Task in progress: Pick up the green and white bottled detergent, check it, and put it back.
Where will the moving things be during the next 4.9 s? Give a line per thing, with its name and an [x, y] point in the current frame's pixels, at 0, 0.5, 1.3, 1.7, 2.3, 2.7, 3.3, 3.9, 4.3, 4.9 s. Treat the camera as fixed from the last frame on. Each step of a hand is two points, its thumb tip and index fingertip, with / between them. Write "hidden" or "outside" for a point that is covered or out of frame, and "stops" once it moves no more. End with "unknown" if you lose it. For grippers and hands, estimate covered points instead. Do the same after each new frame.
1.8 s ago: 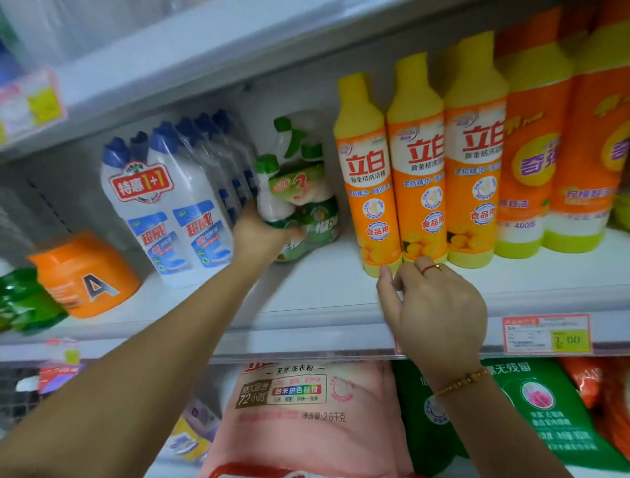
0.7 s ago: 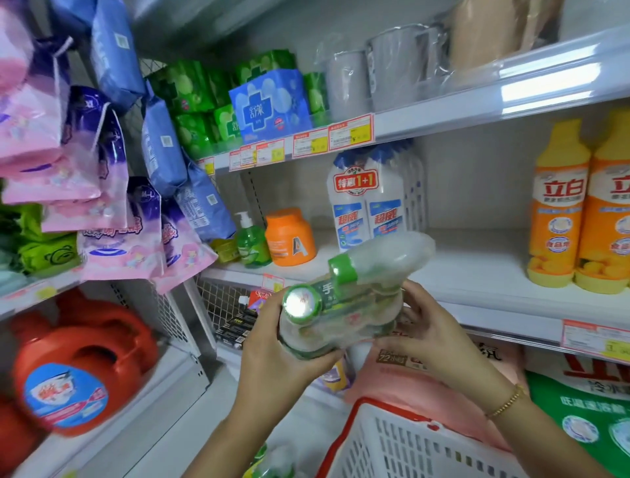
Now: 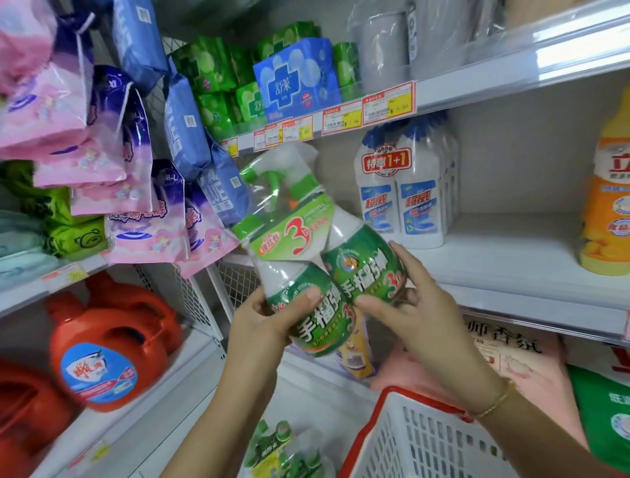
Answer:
green and white spray detergent twin pack: [315, 256] [307, 224] [336, 239] [364, 275] [321, 260] [376, 243] [460, 227] [500, 200] [486, 186] [483, 175]
left hand: [332, 305]/[311, 280] [349, 283]/[322, 250] [350, 313]/[310, 270] [369, 319]/[357, 286] [284, 263]/[305, 268] [417, 315]/[380, 248] [536, 253]/[481, 226] [556, 222]/[508, 203] [549, 206]/[516, 208] [539, 196]/[529, 196]
right hand: [353, 305]/[381, 239] [313, 315]/[347, 231] [376, 279]/[371, 245] [379, 293]/[346, 302] [356, 290]/[328, 295] [422, 268]/[404, 244] [546, 226]/[542, 202] outside stops

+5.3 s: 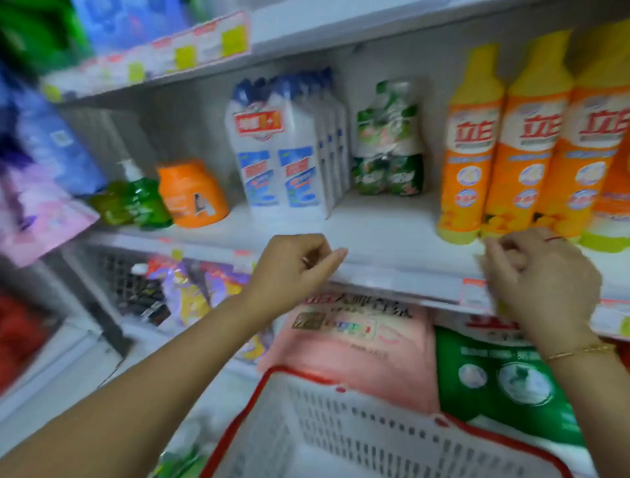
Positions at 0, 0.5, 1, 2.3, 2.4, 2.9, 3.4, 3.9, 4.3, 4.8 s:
green and white spray detergent twin pack: outside outside outside [380, 155] [375, 157] [390, 161] [384, 156] [393, 157] stops
green and white spray detergent twin pack: [182, 458] [182, 458] [162, 454] hidden hidden hidden hidden [119, 464] [129, 460] [100, 450]
left hand: [344, 249]/[325, 269] [97, 477]/[85, 449] outside/[88, 462] [362, 205]/[355, 161] [358, 205]/[352, 166] [378, 211]/[360, 187] [363, 200]/[352, 200] [112, 410]/[97, 411] [123, 459]/[117, 443] [108, 395]/[90, 404]
right hand: [492, 240]/[504, 254] [189, 418]/[186, 376] [177, 457]/[174, 436] [492, 234]/[520, 242] [497, 230]/[520, 258] [491, 216]/[501, 259] [486, 219]/[499, 253] [247, 365]/[259, 357] [230, 408]/[242, 403] outside/[176, 381]

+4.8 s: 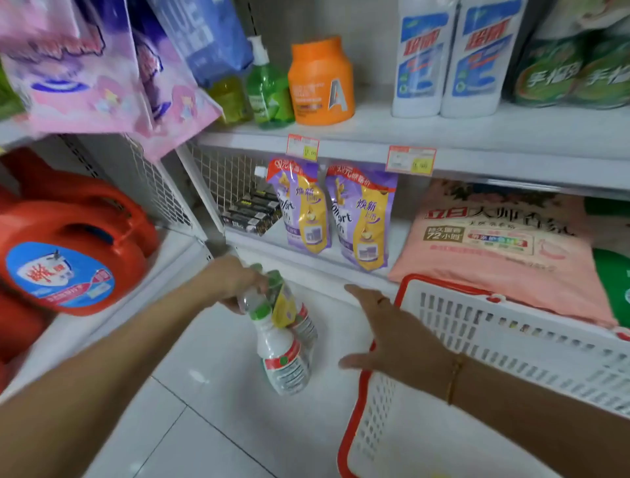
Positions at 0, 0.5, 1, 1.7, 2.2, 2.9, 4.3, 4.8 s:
green and white spray detergent twin pack: [281, 330] [413, 151] [537, 79] [580, 37] [553, 64] [561, 66] stops
white and blue toilet cleaner twin pack: [455, 54] [455, 54] [455, 54] [455, 54] [455, 54] [453, 20] outside [451, 101]
left hand: [267, 288]/[253, 294] [381, 36]/[389, 65] outside [617, 93]/[571, 29] [575, 111]/[547, 64] [446, 87]/[432, 69] [489, 94]/[434, 10] [495, 162]/[417, 121]
right hand: [335, 358]/[342, 278] [436, 228]/[479, 140] outside/[627, 103] outside outside [537, 117]/[547, 147] outside/[537, 70] [560, 124]/[540, 112]

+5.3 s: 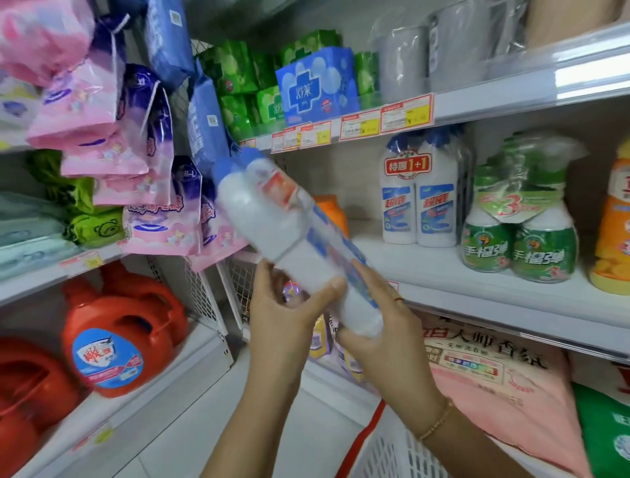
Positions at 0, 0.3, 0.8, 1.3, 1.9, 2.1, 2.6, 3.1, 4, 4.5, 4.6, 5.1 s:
white and blue toilet cleaner twin pack: [300, 246] [345, 229] [329, 274] [293, 286] [255, 271] [235, 315] [253, 378] [268, 418] [252, 455] [270, 439] stops
left hand: [346, 285]/[305, 245] [304, 272]/[261, 226] [308, 305]/[310, 281] [273, 315]/[285, 295] [318, 281]/[270, 283] [251, 293]/[233, 300] [249, 373]/[244, 350] [264, 430]/[255, 403] [244, 436]/[238, 417] [386, 245]/[380, 230] [401, 232]/[386, 220] [411, 212]/[403, 201]
right hand: [334, 328]/[345, 259] [360, 317]/[350, 287] [401, 268]/[366, 299] [346, 296]/[333, 302] [266, 358]/[285, 311] [257, 384]/[267, 319] [301, 382]/[296, 370] [355, 412]/[368, 409] [360, 410]/[365, 401] [481, 273]/[502, 286] [480, 273]/[500, 291] [473, 268]/[495, 289]

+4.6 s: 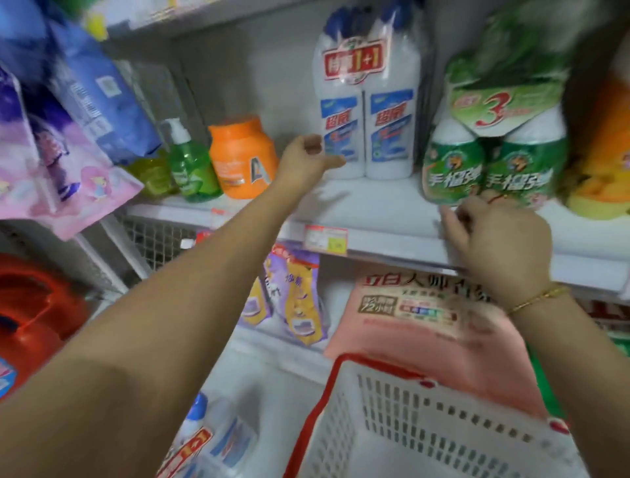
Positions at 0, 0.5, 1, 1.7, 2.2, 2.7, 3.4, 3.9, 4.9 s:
white and blue toilet cleaner twin pack: [364, 99] [363, 96] [363, 109] [193, 59] [79, 222] [35, 171] [170, 275] [41, 389] [11, 349]
left hand: [346, 161]/[326, 146] [358, 133]/[346, 120] [330, 157]/[311, 111] [233, 236]/[177, 147] [166, 269]/[143, 241] [216, 239]/[149, 192] [139, 325]/[167, 269] [8, 310]/[86, 293] [131, 265]/[90, 264]
right hand: [450, 208]/[471, 229] [441, 202]/[465, 227] [434, 207]/[456, 231] [373, 224]/[361, 178] [243, 321]/[283, 196] [236, 306]/[224, 204] [298, 287]/[267, 282] [270, 243]/[206, 281] [158, 394]/[169, 284]

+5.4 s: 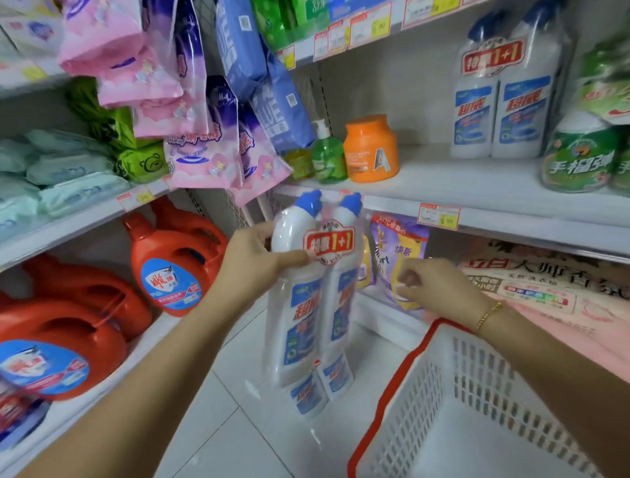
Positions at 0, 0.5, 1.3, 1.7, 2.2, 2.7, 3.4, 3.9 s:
white and blue toilet cleaner twin pack: [315, 286] [326, 364] [319, 391] [324, 375] hidden hidden hidden hidden
white and blue toilet cleaner twin pack: [502, 89] [502, 89] [502, 89] [502, 89] [502, 89] [502, 88] [480, 108] [420, 75]
left hand: [316, 258]/[306, 242] [325, 359]/[318, 338] [301, 390]/[298, 366] [338, 317]/[337, 299] [472, 144]/[451, 131] [483, 125]/[471, 117] [430, 155]/[419, 121] [396, 170]/[371, 121]
right hand: [395, 288]/[401, 283] [425, 344]/[419, 330] [421, 343]/[418, 326] [462, 234]/[467, 230] [593, 184]/[609, 203] [593, 184]/[602, 204] [578, 181]/[598, 199] [457, 160]/[495, 92]

